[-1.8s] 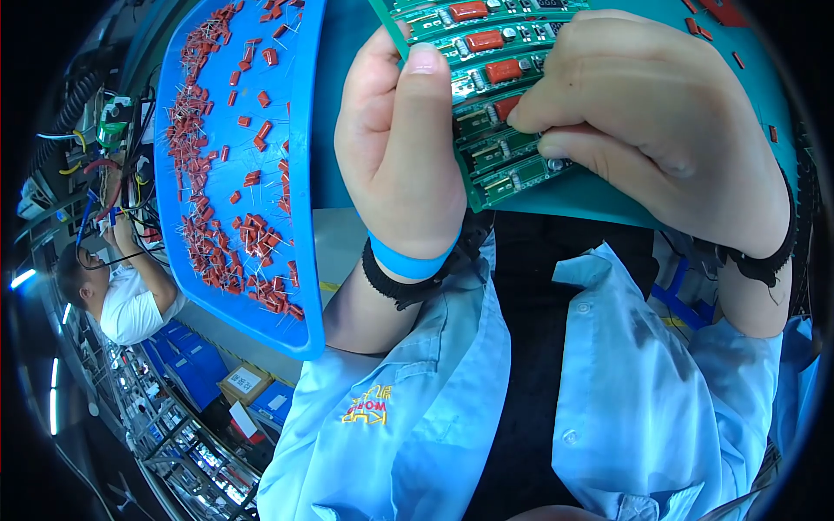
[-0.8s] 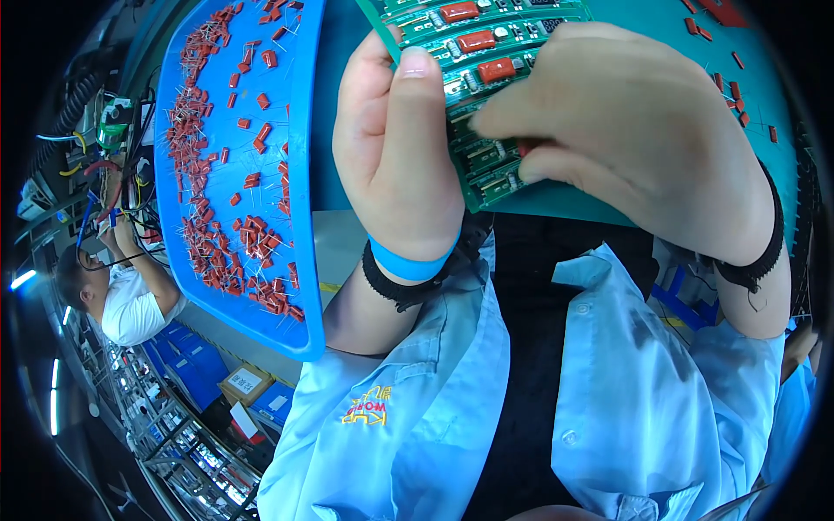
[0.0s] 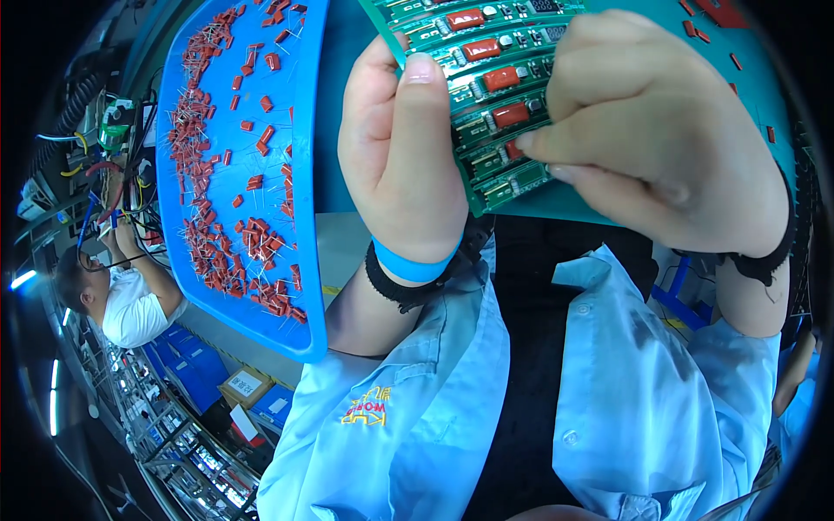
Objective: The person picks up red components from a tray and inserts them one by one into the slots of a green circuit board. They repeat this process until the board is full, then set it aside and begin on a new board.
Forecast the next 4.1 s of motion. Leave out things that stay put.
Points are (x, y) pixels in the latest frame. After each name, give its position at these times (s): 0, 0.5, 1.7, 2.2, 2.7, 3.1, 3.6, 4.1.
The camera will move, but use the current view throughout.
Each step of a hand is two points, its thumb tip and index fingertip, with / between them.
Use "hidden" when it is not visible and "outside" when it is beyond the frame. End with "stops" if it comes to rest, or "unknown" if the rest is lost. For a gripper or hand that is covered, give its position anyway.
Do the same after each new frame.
green circuit board panel: (502, 76) (504, 49) (475, 35) (486, 37) (483, 42) stops
red capacitor: (515, 150) (520, 152) (508, 128) (521, 124) (515, 129) (510, 126) (505, 127) (500, 128)
red capacitor: hidden hidden hidden (569, 119) (553, 127) (551, 141) (547, 148) (534, 155)
left hand: (409, 61)/(435, 17) (418, 72)/(432, 20) (398, 66)/(408, 17) (417, 54)/(422, 10) (400, 55)/(439, 19) (393, 55)/(433, 18) (389, 57)/(438, 17) (382, 56)/(425, 16)
right hand: (614, 176)/(606, 114) (623, 23)/outside outside (567, 136)/(536, 85) (594, 147)/(569, 106) (583, 161)/(559, 118) (582, 164)/(563, 125) (565, 175)/(546, 142)

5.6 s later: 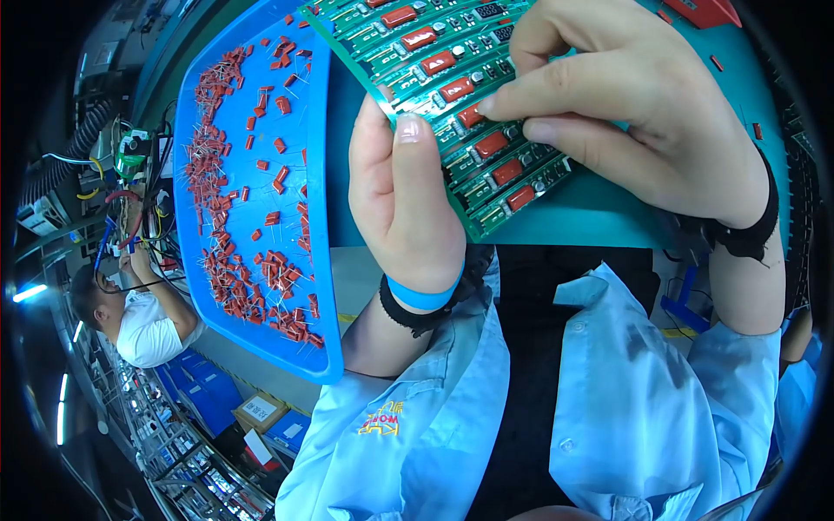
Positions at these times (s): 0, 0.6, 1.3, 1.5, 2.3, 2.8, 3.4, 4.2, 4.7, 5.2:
green circuit board panel: (476, 89) (476, 92) (479, 58) (477, 45) (615, 29) hidden hidden hidden hidden hidden
green circuit board panel: hidden hidden hidden hidden hidden hidden hidden hidden (709, 58) (503, 101)
red capacitor: (507, 171) (500, 182) (505, 182) (510, 185) (583, 129) hidden hidden hidden hidden hidden
red capacitor: (520, 198) (514, 208) (516, 205) (519, 207) (584, 163) hidden hidden hidden hidden hidden
left hand: (403, 113)/(416, 62) (407, 129)/(402, 61) (467, 129)/(416, 61) (467, 133)/(416, 62) (427, 125)/(423, 69) (450, 137)/(456, 85) (464, 143)/(480, 104) (461, 150)/(482, 112) (455, 134)/(476, 88) (429, 134)/(397, 57)
right hand: (559, 144)/(535, 107) outside (576, 2)/outside (576, 5)/outside (720, 63)/(712, 79) unknown

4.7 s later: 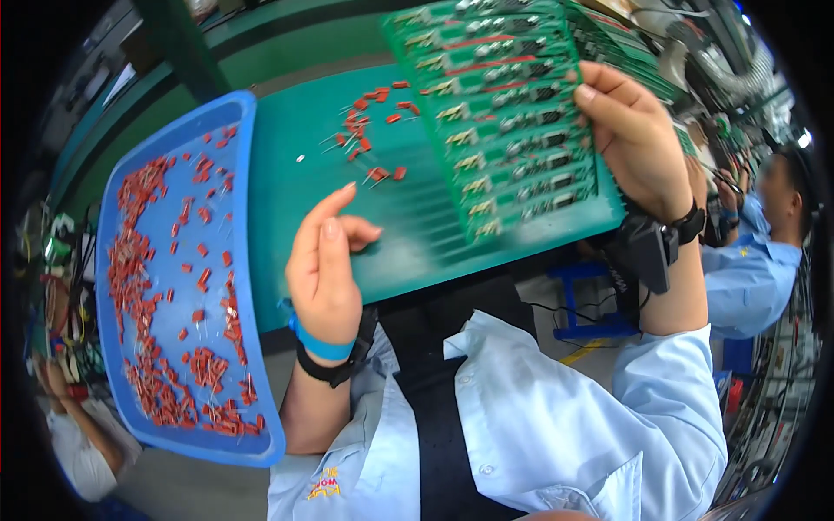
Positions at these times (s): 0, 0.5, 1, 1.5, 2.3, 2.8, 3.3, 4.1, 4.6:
green circuit board panel: (502, 115) (367, 190) (326, 189) (361, 194) (370, 197) hidden hidden (385, 197) (392, 202)
red capacitor: hidden hidden hidden hidden hidden (429, 76) (425, 78) (400, 92) (387, 92)
left hand: (338, 221)/(347, 188) (323, 220)/(298, 170) (285, 244)/(259, 192) (317, 228)/(301, 182) (329, 224)/(310, 182) unknown
right hand: (589, 89)/(562, 69) (450, 111)/(432, 102) (368, 168)/(343, 146) (444, 92)/(440, 95) (445, 74)/(430, 70) (438, 85)/(422, 78) (430, 78)/(419, 73) (407, 112)/(390, 87) (395, 112)/(382, 87)

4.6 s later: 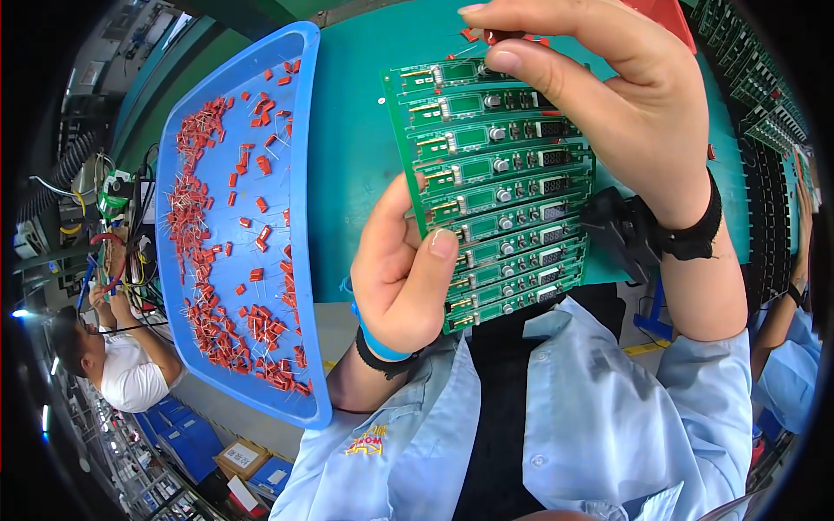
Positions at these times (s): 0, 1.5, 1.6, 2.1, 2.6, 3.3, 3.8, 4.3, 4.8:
red capacitor: (503, 36) (485, 71) (485, 77) (474, 59) (487, 69) (493, 75) (491, 71) (486, 77) (481, 81)
right hand: (515, 70)/(495, 28) (507, 85)/(487, 50) (504, 83)/(483, 48) (509, 87)/(490, 51) (528, 98)/(509, 62) (509, 85)/(486, 53) (501, 79)/(476, 50) (517, 72)/(491, 46) (506, 52)/(489, 35)

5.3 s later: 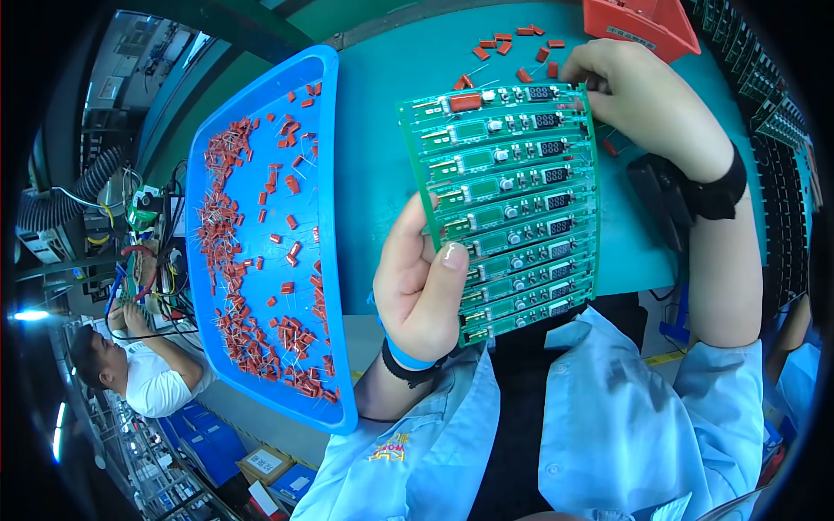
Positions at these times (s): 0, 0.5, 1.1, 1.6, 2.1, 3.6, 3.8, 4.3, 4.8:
red capacitor: hidden hidden (572, 41) (554, 44) (569, 22) (494, 103) (494, 106) (499, 111) (502, 113)
right hand: (575, 88)/(573, 71) (584, 46)/(582, 50) (584, 37)/(564, 34) (575, 50)/(557, 47) (577, 32)/(561, 17) (511, 128)/(487, 92) (507, 130)/(485, 95) (512, 133)/(486, 104) (522, 129)/(496, 104)

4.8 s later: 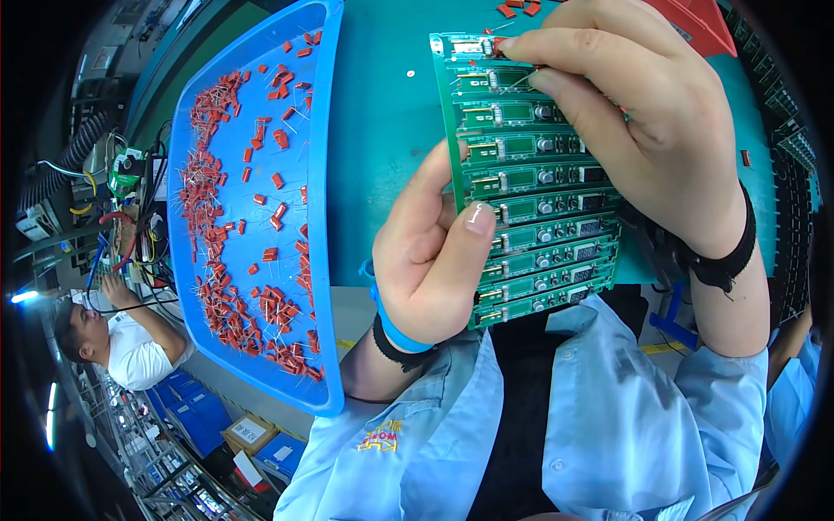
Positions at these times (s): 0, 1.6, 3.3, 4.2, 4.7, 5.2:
green circuit board panel: (533, 176) hidden (552, 196) hidden hidden (513, 165)
red capacitor: (500, 47) hidden (538, 64) hidden hidden (453, 43)
red capacitor: (540, 66) hidden (539, 102) hidden hidden (461, 73)
right hand: (559, 90)/(535, 55) (586, 102)/(572, 71) (550, 52)/(551, 71) (633, 84)/(627, 67) (624, 90)/(615, 65) (614, 104)/(608, 79)

